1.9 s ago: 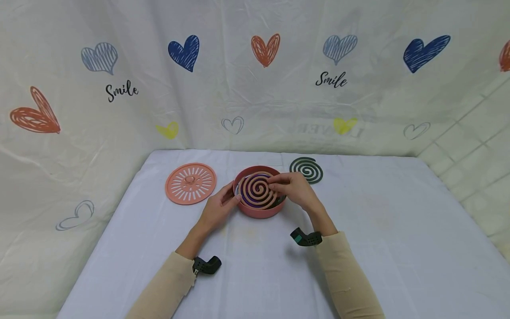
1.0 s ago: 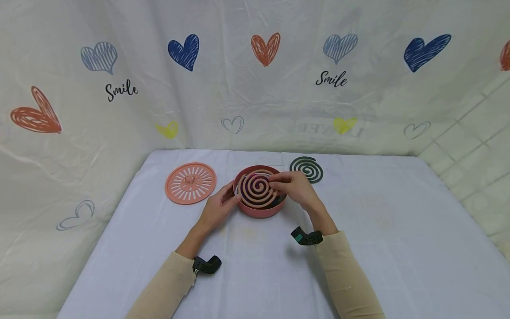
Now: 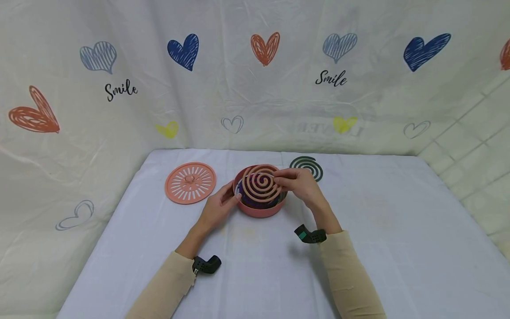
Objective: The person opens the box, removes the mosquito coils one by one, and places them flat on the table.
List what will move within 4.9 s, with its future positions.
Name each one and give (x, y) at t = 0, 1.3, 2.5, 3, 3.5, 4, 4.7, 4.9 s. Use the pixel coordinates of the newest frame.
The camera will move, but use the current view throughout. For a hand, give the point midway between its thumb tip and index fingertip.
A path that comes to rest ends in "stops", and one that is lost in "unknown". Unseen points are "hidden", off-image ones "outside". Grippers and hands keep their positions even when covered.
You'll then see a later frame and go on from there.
tan mosquito coil: (262, 183) (273, 175) (292, 168) (301, 166) (310, 163) (317, 163) (328, 161) (332, 162)
right hand: (280, 177) (293, 171) (312, 165) (321, 164) (329, 163) (336, 163) (346, 163) (350, 164)

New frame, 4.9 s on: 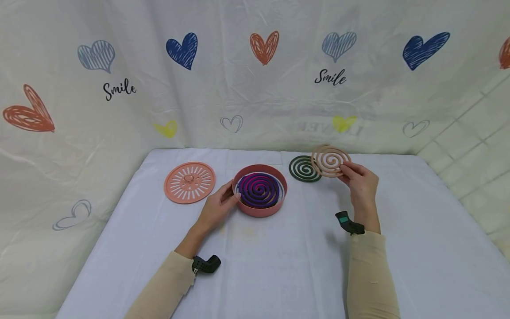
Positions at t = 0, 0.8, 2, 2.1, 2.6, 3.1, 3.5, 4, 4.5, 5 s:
tan mosquito coil: (331, 161) (340, 165) (341, 169) stops
right hand: (349, 163) (357, 169) (357, 172) (357, 172) (356, 174) (357, 175) (359, 176) (361, 176) (364, 178) (368, 173)

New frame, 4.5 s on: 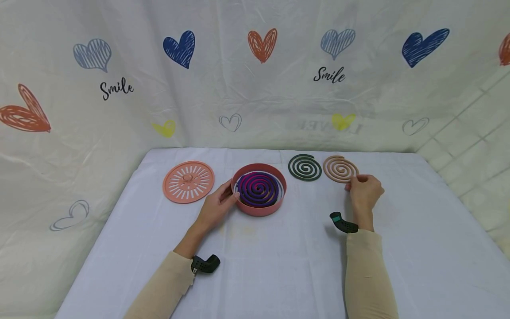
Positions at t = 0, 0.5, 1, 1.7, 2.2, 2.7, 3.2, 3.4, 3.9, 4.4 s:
right hand: (364, 176) (368, 171) (369, 162) (366, 152) (358, 148) (349, 147) (339, 146) (334, 147) (319, 150) (308, 153)

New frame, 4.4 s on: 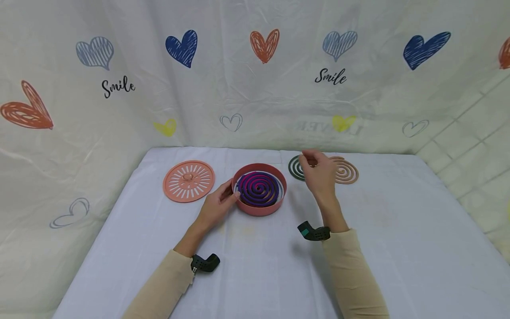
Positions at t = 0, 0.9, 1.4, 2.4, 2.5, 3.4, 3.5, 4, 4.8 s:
right hand: (308, 154) (290, 163) (282, 169) (277, 175) (277, 175) (276, 175) (276, 175) (275, 177) (272, 181)

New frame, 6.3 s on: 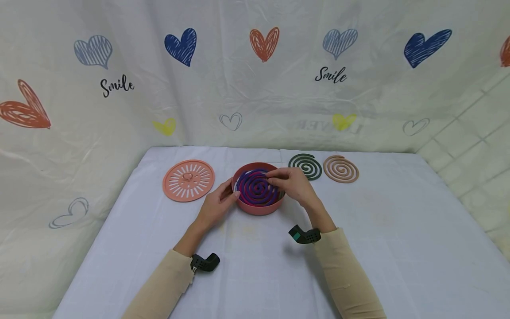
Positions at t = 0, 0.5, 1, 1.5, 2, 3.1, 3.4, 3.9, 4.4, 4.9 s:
purple mosquito coil: (258, 185) (260, 184) (265, 181) (271, 177) (280, 172) (299, 165) (301, 164) (302, 162) (307, 164) (320, 162)
right hand: (274, 179) (278, 175) (284, 171) (291, 167) (300, 164) (319, 159) (322, 158) (323, 157) (329, 158) (343, 157)

